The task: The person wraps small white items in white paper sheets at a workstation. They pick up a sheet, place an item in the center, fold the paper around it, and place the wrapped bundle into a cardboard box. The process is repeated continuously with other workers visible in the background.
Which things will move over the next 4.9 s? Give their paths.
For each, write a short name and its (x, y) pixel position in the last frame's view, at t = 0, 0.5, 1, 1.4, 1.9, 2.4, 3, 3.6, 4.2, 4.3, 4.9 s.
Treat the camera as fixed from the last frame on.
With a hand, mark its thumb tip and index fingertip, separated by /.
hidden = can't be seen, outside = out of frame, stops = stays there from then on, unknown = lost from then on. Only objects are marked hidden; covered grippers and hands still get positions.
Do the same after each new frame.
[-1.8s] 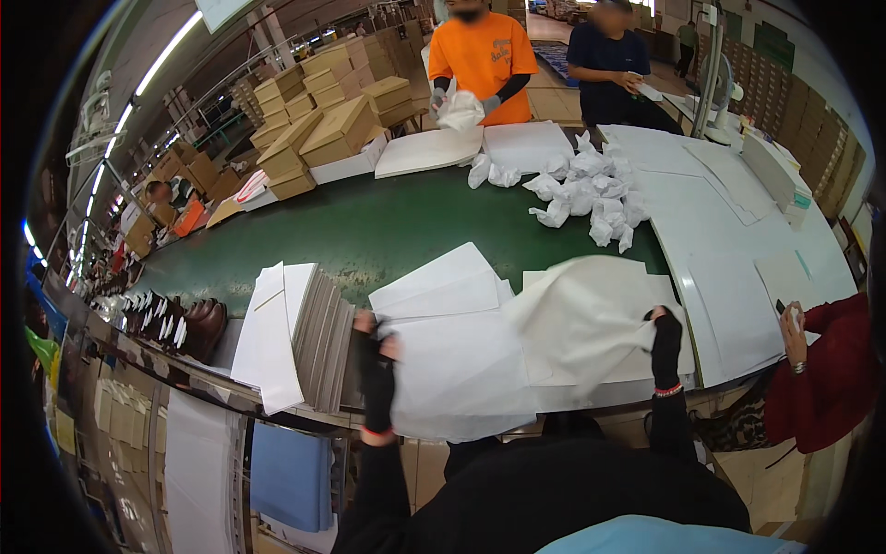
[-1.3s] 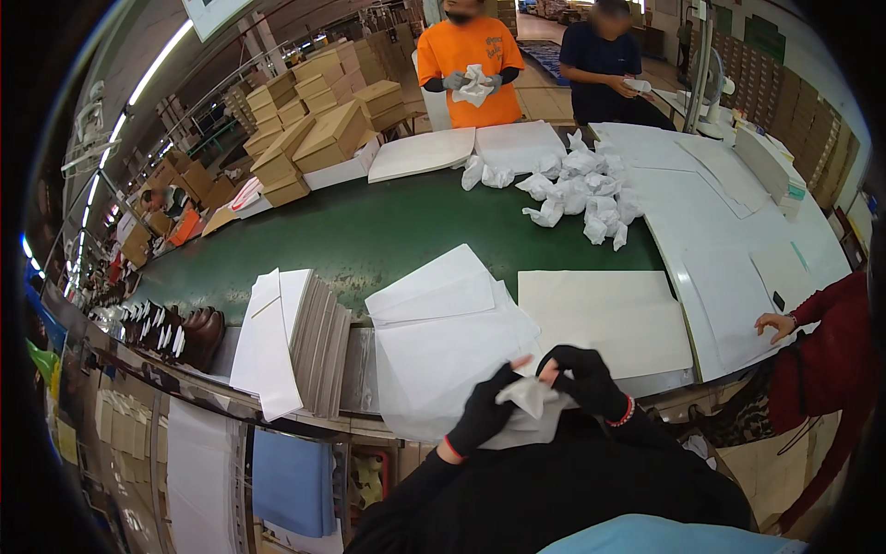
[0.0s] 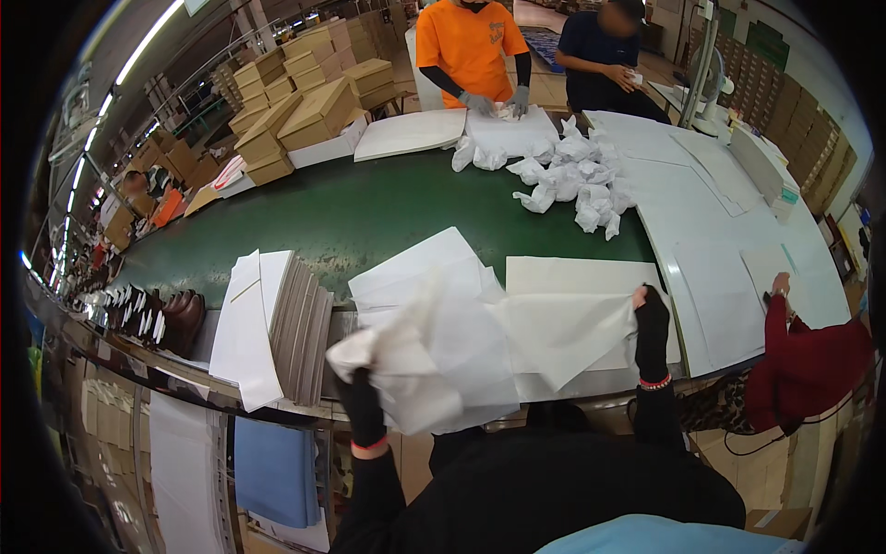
cream paper sheet: (395, 363) (505, 441) hidden hidden hidden hidden hidden hidden hidden hidden hidden
cream paper sheet: (568, 330) (534, 362) (463, 360) (463, 377) (460, 368) (478, 378) (488, 280) (368, 311) (420, 344) (457, 367) (456, 359)
left hand: (363, 361)/(357, 345) (508, 413)/(521, 385) (434, 365)/(441, 343) (427, 371)/(444, 356) (426, 370)/(415, 352) (484, 372)/(434, 317) (512, 324)/(480, 261) (407, 314)/(377, 286) (423, 369)/(420, 343) (446, 379)/(450, 359) (456, 386)/(457, 349)
right hand: (635, 295)/(633, 301) (515, 434)/(520, 424) (587, 311)/(613, 265) (523, 406)/(528, 334) (516, 400)/(508, 359) (505, 393)/(503, 358) (505, 309)/(491, 301) (473, 370)/(471, 330) (489, 389)/(480, 359) (492, 387)/(484, 358) (504, 396)/(496, 379)

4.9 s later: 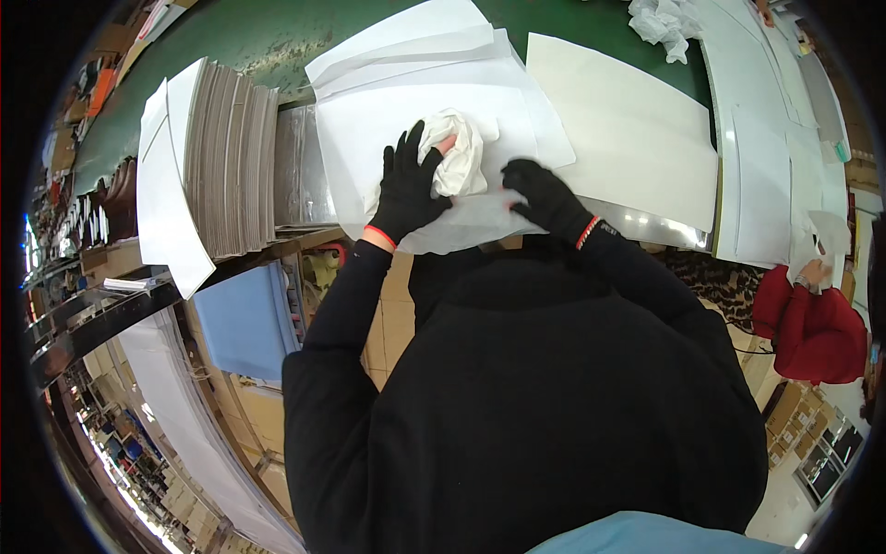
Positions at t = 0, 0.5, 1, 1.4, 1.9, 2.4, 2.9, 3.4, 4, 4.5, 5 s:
cream paper sheet: (451, 155) (471, 143) (452, 148) (452, 153) (460, 158) (459, 147) hidden hidden hidden hidden hidden
white tissue wrapping sheet: (450, 173) (450, 173) (450, 173) (450, 173) (450, 173) (446, 131) (453, 149) (473, 141) (475, 169) (466, 142) (452, 104)
left hand: (450, 192)/(454, 141) (486, 167)/(484, 140) (481, 161)/(469, 113) (472, 172)/(475, 120) (480, 176)/(489, 140) (481, 207)/(478, 172) (468, 153)/(458, 146) (385, 44)/(349, 40) (456, 192)/(443, 153) (462, 162)/(451, 120) (433, 111)/(418, 109)
right hand: (514, 209)/(505, 185) (519, 197)/(513, 176) (506, 199)/(502, 185) (519, 205)/(516, 185) (525, 220)/(523, 208) (526, 159)/(522, 141) (482, 234)/(464, 178) (477, 186)/(455, 158) (485, 182)/(472, 152) (459, 117)/(461, 103) (460, 137)/(449, 142)

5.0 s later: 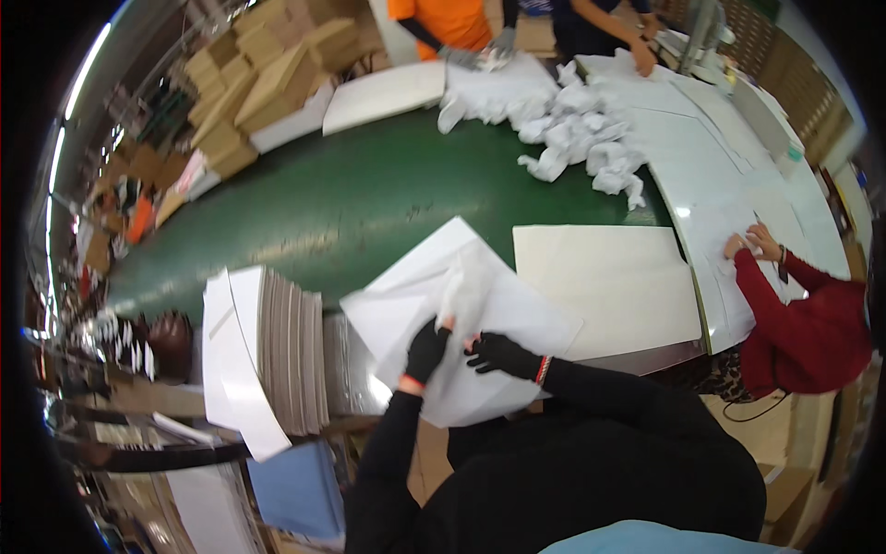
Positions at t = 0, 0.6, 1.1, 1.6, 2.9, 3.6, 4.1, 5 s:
white tissue wrapping sheet: (464, 298) (524, 316) (461, 374) (481, 395) (469, 390) (484, 376) (483, 380) (534, 403)
left hand: (452, 320)/(439, 315) (446, 367)/(425, 338) (503, 430)/(445, 329) (490, 380)/(455, 350) (479, 412)/(454, 391) (491, 415)/(456, 382) (527, 409)/(508, 386) (500, 387)/(514, 382)
right hand: (474, 340)/(467, 343) (534, 336)/(523, 326) (515, 417)/(502, 376) (522, 437)/(496, 376) (524, 431)/(523, 393) (538, 357)/(525, 335) (529, 421)/(515, 374) (540, 440)/(537, 419)

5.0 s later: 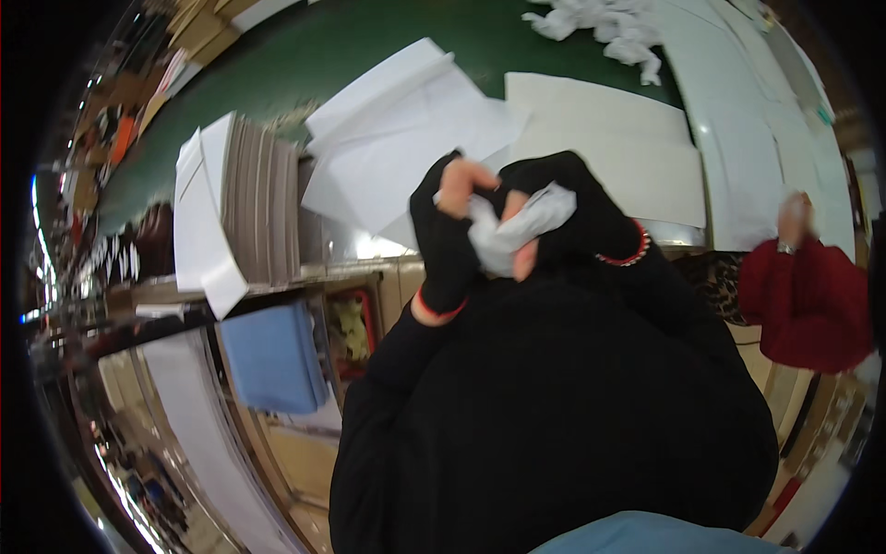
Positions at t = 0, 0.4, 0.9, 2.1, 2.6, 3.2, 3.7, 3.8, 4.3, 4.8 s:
white tissue wrapping sheet: (512, 229) (515, 208) (554, 186) hidden hidden hidden hidden hidden hidden hidden
cream paper sheet: (609, 138) (609, 138) (609, 138) (609, 138) (598, 147) (592, 174) (433, 171) (438, 170) hidden hidden
cream paper sheet: hidden hidden hidden hidden hidden (584, 95) (588, 170) (585, 170) (426, 167) (413, 178)
white tissue wrapping sheet: (395, 166) (395, 166) (395, 166) (429, 167) (418, 169) (404, 238) stops
left hand: (462, 177)/(484, 185) (497, 152)/(501, 125) (509, 149)/(540, 125) (440, 224)/(422, 194) (389, 219)/(385, 166) (552, 148)/(552, 129) (343, 182)/(332, 163) (356, 180)/(349, 157) (423, 161)/(379, 112) (419, 190)/(407, 153)
right hand: (513, 256)/(510, 229) (538, 123)/(487, 105) (542, 218)/(558, 154) (731, 373)/(736, 375) (606, 198)/(612, 191) (597, 159)/(597, 146) (626, 182)/(631, 173) (646, 161)/(646, 164) (477, 187)/(461, 156) (495, 228)/(484, 198)

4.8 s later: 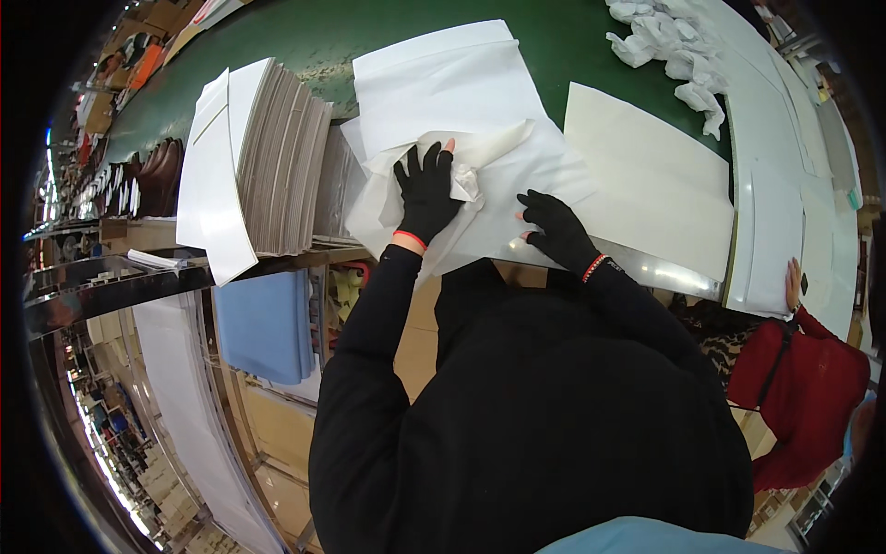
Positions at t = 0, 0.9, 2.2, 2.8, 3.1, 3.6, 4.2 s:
cream paper sheet: (450, 169) (482, 141) (484, 216) hidden hidden hidden hidden
white tissue wrapping sheet: (491, 201) (491, 201) (464, 225) (487, 234) (487, 214) (488, 208) (488, 224)
left hand: (454, 183)/(450, 142) (484, 174)/(498, 146) (476, 215)/(471, 222) (487, 260)/(474, 217) (475, 225)/(459, 207) (482, 223)/(476, 190) (497, 247)/(488, 210)
right hand: (525, 240)/(520, 207) (541, 240)/(539, 204) (511, 273)/(503, 254) (505, 250)/(502, 223) (517, 214)/(511, 192) (503, 233)/(487, 195) (503, 246)/(488, 208)

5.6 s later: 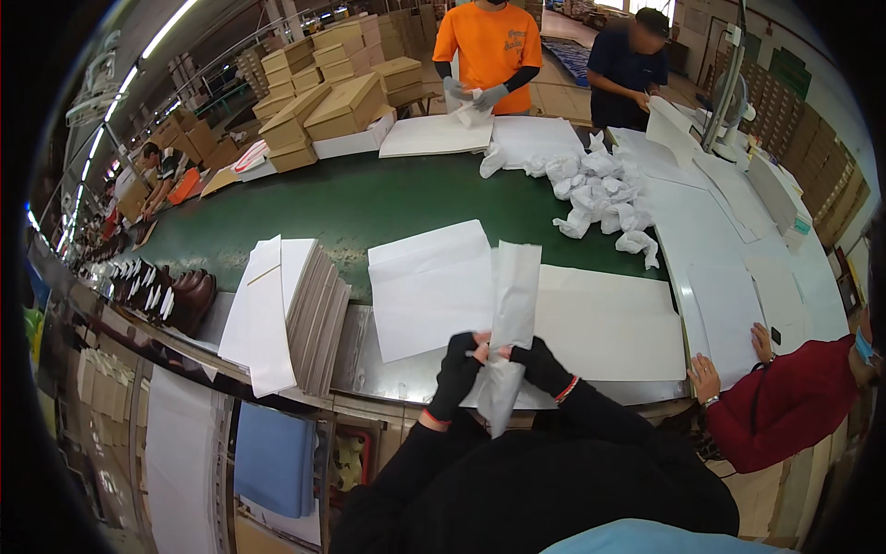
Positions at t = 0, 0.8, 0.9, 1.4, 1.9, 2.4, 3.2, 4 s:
white tissue wrapping sheet: (509, 337) (496, 385) (497, 392) (518, 398) (500, 388) (503, 404) (507, 370) (520, 367)
left hand: (488, 352)/(477, 332) (488, 365)/(489, 350) (491, 367)/(491, 342) (514, 391)/(508, 374) (492, 387)/(485, 363) (460, 397)/(477, 374) (501, 375)/(498, 359) (500, 335)/(521, 322)
right hand: (503, 352)/(495, 340) (515, 416)/(505, 378) (516, 421)/(503, 382) (519, 419)/(521, 342) (533, 422)/(530, 405) (542, 415)/(526, 393) (517, 372)/(515, 355) (545, 318)/(512, 316)

